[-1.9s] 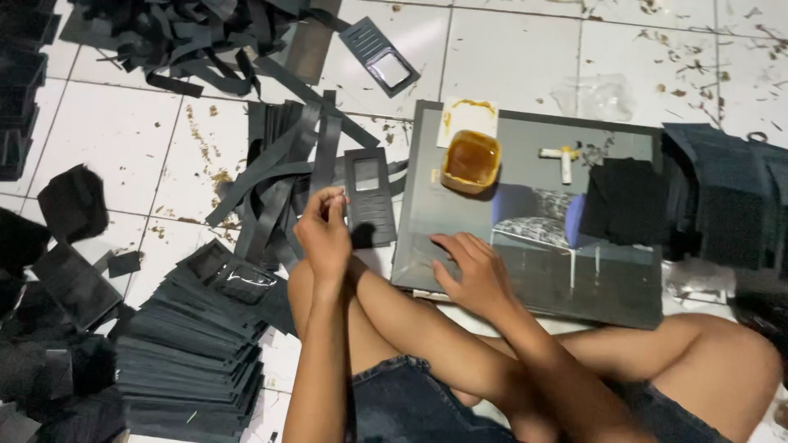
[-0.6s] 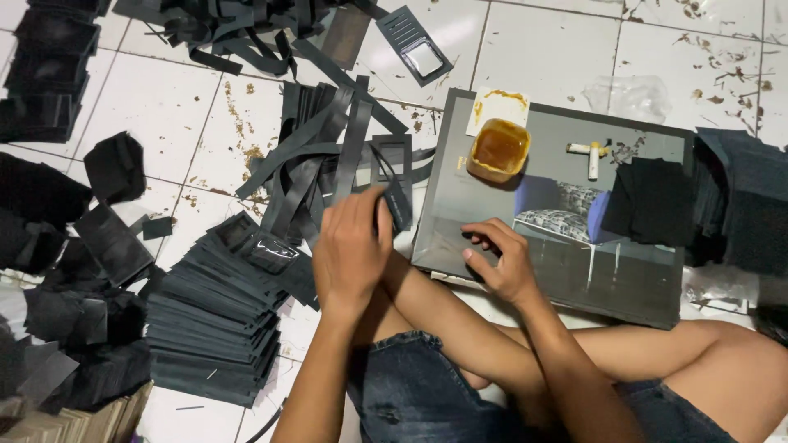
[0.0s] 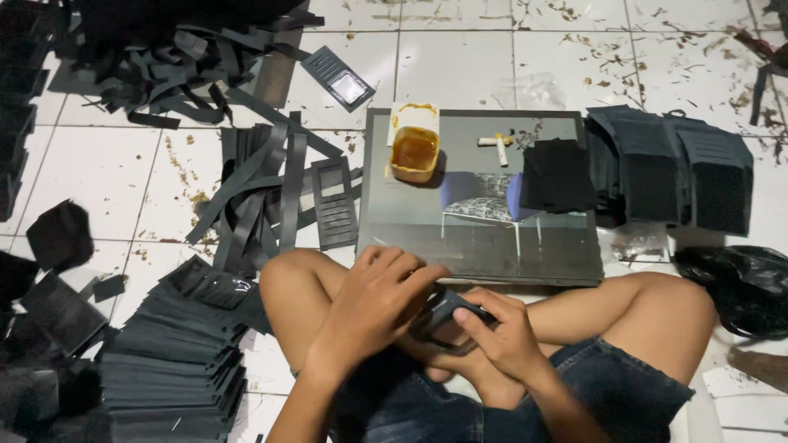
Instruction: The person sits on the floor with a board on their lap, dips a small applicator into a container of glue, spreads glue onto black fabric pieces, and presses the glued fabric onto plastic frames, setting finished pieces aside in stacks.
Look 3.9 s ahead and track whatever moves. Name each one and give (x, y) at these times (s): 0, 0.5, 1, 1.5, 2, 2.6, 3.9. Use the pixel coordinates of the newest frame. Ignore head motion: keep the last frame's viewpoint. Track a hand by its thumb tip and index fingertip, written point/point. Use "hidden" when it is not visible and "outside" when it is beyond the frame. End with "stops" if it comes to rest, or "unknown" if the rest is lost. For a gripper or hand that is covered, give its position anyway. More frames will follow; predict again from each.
slotted dark wallet panel with clear window: (446, 315) (478, 220) stops
small white glue applicator: (502, 150) (502, 150) (502, 150) (508, 154) (504, 149) (416, 155) (536, 202)
left hand: (423, 295)/(443, 268) (450, 268)/(465, 249) (459, 247)/(463, 212) (456, 247)/(458, 215) (457, 242)/(459, 210) (464, 249)/(458, 219) (460, 243)/(455, 210)
right hand: (460, 316)/(454, 309) (488, 248)/(505, 218) (497, 213)/(510, 194) (512, 168)/(513, 166) (513, 166)/(506, 159) (423, 157)/(427, 152) (564, 200)/(551, 197)

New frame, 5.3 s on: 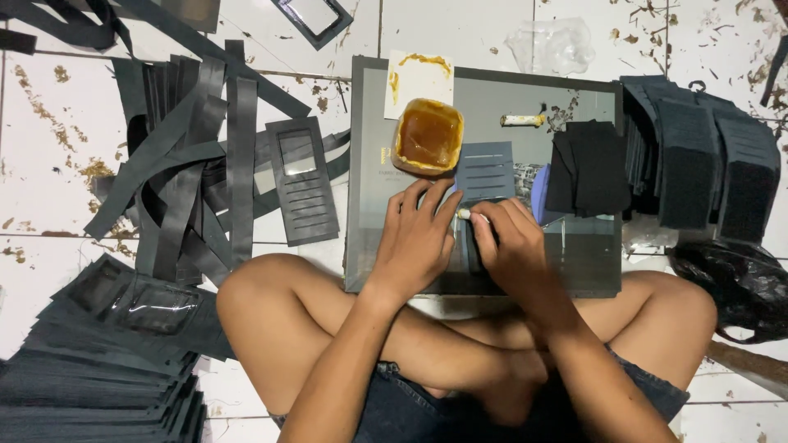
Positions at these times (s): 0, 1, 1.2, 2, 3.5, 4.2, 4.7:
small white glue applicator: (468, 215) (519, 231) (483, 163) (471, 143) (523, 262) (473, 291) (519, 280)
right hand: (473, 211)/(471, 210) (538, 241)/(537, 229) (489, 176)/(495, 160) (489, 129)/(484, 132) (527, 257)/(525, 255) (477, 293)/(475, 289) (531, 285)/(527, 279)

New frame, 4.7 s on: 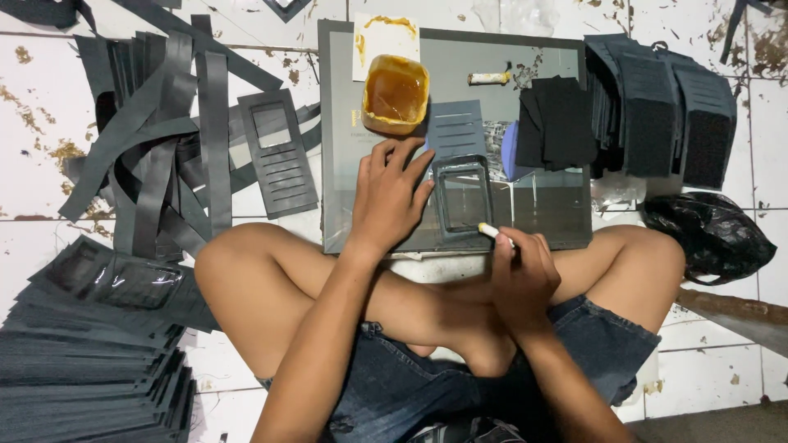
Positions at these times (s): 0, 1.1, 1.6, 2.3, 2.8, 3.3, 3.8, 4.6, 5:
small white glue applicator: (492, 233) (473, 228) (473, 230) (490, 241) (506, 212) (464, 162) (524, 125) (510, 93) (510, 93)
left hand: (432, 183)/(433, 156) (432, 185)/(431, 155) (432, 186)/(431, 156) (432, 185)/(431, 155) (433, 187)/(431, 155) (431, 187)/(429, 156) (429, 185)/(430, 155) (435, 183)/(446, 150) (439, 179)/(454, 150)
right hand: (504, 236)/(500, 231) (482, 230)/(478, 230) (482, 231)/(479, 230) (497, 244)/(499, 242) (527, 214)/(521, 213) (474, 161)/(473, 160) (531, 140)/(539, 126) (538, 147)/(555, 138) (574, 149)/(576, 142)

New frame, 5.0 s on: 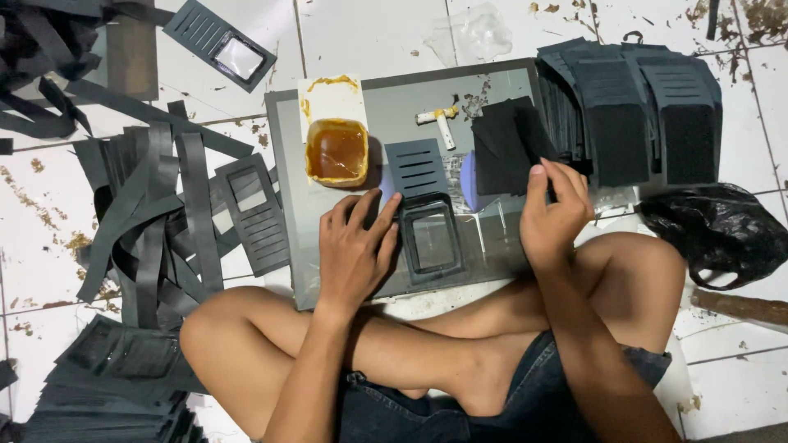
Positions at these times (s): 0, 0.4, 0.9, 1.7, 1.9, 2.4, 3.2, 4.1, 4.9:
black fabric rectangle: (533, 138) (565, 181) (517, 223) (485, 262) (485, 264) (482, 265) (490, 264) (387, 312) (436, 279)
black fabric rectangle: (533, 138) (569, 183) (527, 231) (501, 267) (501, 268) (499, 269) (510, 269) (510, 193) (496, 190)
left hand: (396, 224)/(403, 195) (392, 221)/(402, 190) (392, 233)/(400, 214) (504, 304)/(495, 302) (506, 304)/(496, 301) (498, 300)/(492, 298) (500, 302)/(502, 298) (377, 333)/(381, 342) (412, 300)/(416, 289)
right hand: (537, 168)/(538, 160) (594, 213)/(590, 202) (551, 259)/(549, 247) (512, 306)/(505, 295) (505, 305)/(502, 296) (507, 302)/(499, 295) (504, 296)/(498, 298) (544, 196)/(540, 202) (454, 269)/(449, 270)

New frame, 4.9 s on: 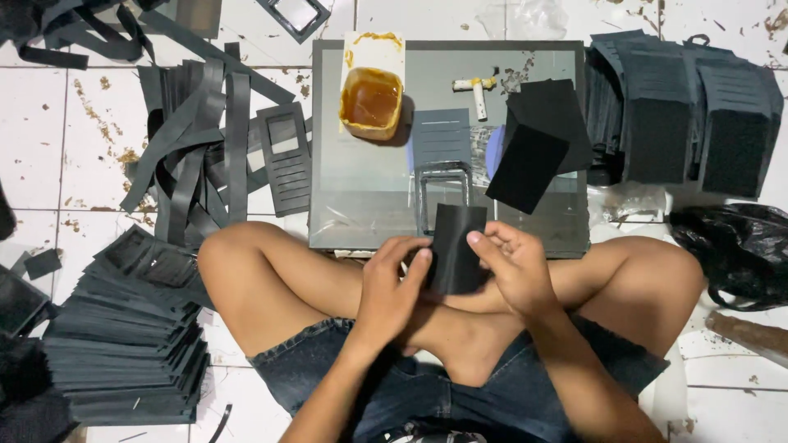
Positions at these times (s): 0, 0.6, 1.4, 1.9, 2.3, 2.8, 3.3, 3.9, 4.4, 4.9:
black fabric rectangle: (457, 249) (439, 181) (437, 169) (437, 170) (437, 163) (434, 157) (345, 178) stops
left hand: (425, 252)/(432, 245) (423, 202)/(417, 207) (426, 200)/(414, 208) (427, 201)/(411, 202) (426, 200)/(430, 186) (419, 195)/(430, 179) (400, 172)/(415, 163) (408, 177)/(416, 149) (420, 178)/(428, 169) (417, 176)/(417, 182)
right hand: (475, 238)/(469, 238) (467, 203)/(469, 205) (467, 202)/(475, 210) (465, 203)/(480, 208) (467, 198)/(463, 182) (472, 193)/(465, 175) (419, 175)/(452, 125) (421, 190)/(450, 140) (416, 167)/(459, 113) (410, 169)/(443, 119)

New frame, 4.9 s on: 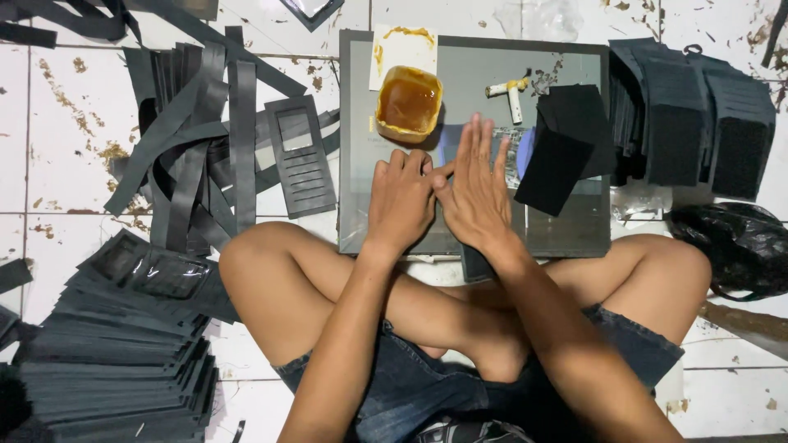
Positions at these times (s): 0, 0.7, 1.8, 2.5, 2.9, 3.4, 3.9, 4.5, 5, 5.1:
slotted dark wallet panel with clear window: (453, 180) (453, 180) (453, 180) (453, 180) (453, 180) (453, 180) (453, 180) (493, 221) (488, 231) (488, 232)
black fabric rectangle: (475, 262) (475, 262) (475, 262) (475, 262) (475, 262) (475, 262) (475, 262) (498, 250) (488, 268) (488, 269)
left hand: (442, 182)/(440, 188) (451, 181)/(455, 153) (451, 168)/(459, 138) (451, 171)/(461, 141) (453, 172)/(460, 141) (450, 172)/(458, 144) (451, 179)/(461, 160) (457, 199)/(439, 224) (501, 252)/(494, 263) (503, 255)/(495, 266)
right hand: (435, 175)/(467, 124) (436, 204)/(469, 152) (432, 219)/(464, 166) (441, 202)/(469, 145) (433, 207)/(461, 153) (547, 201)/(548, 178) (505, 251)/(518, 264) (518, 266)/(517, 249) (514, 290)/(514, 268) (514, 286)/(516, 265)

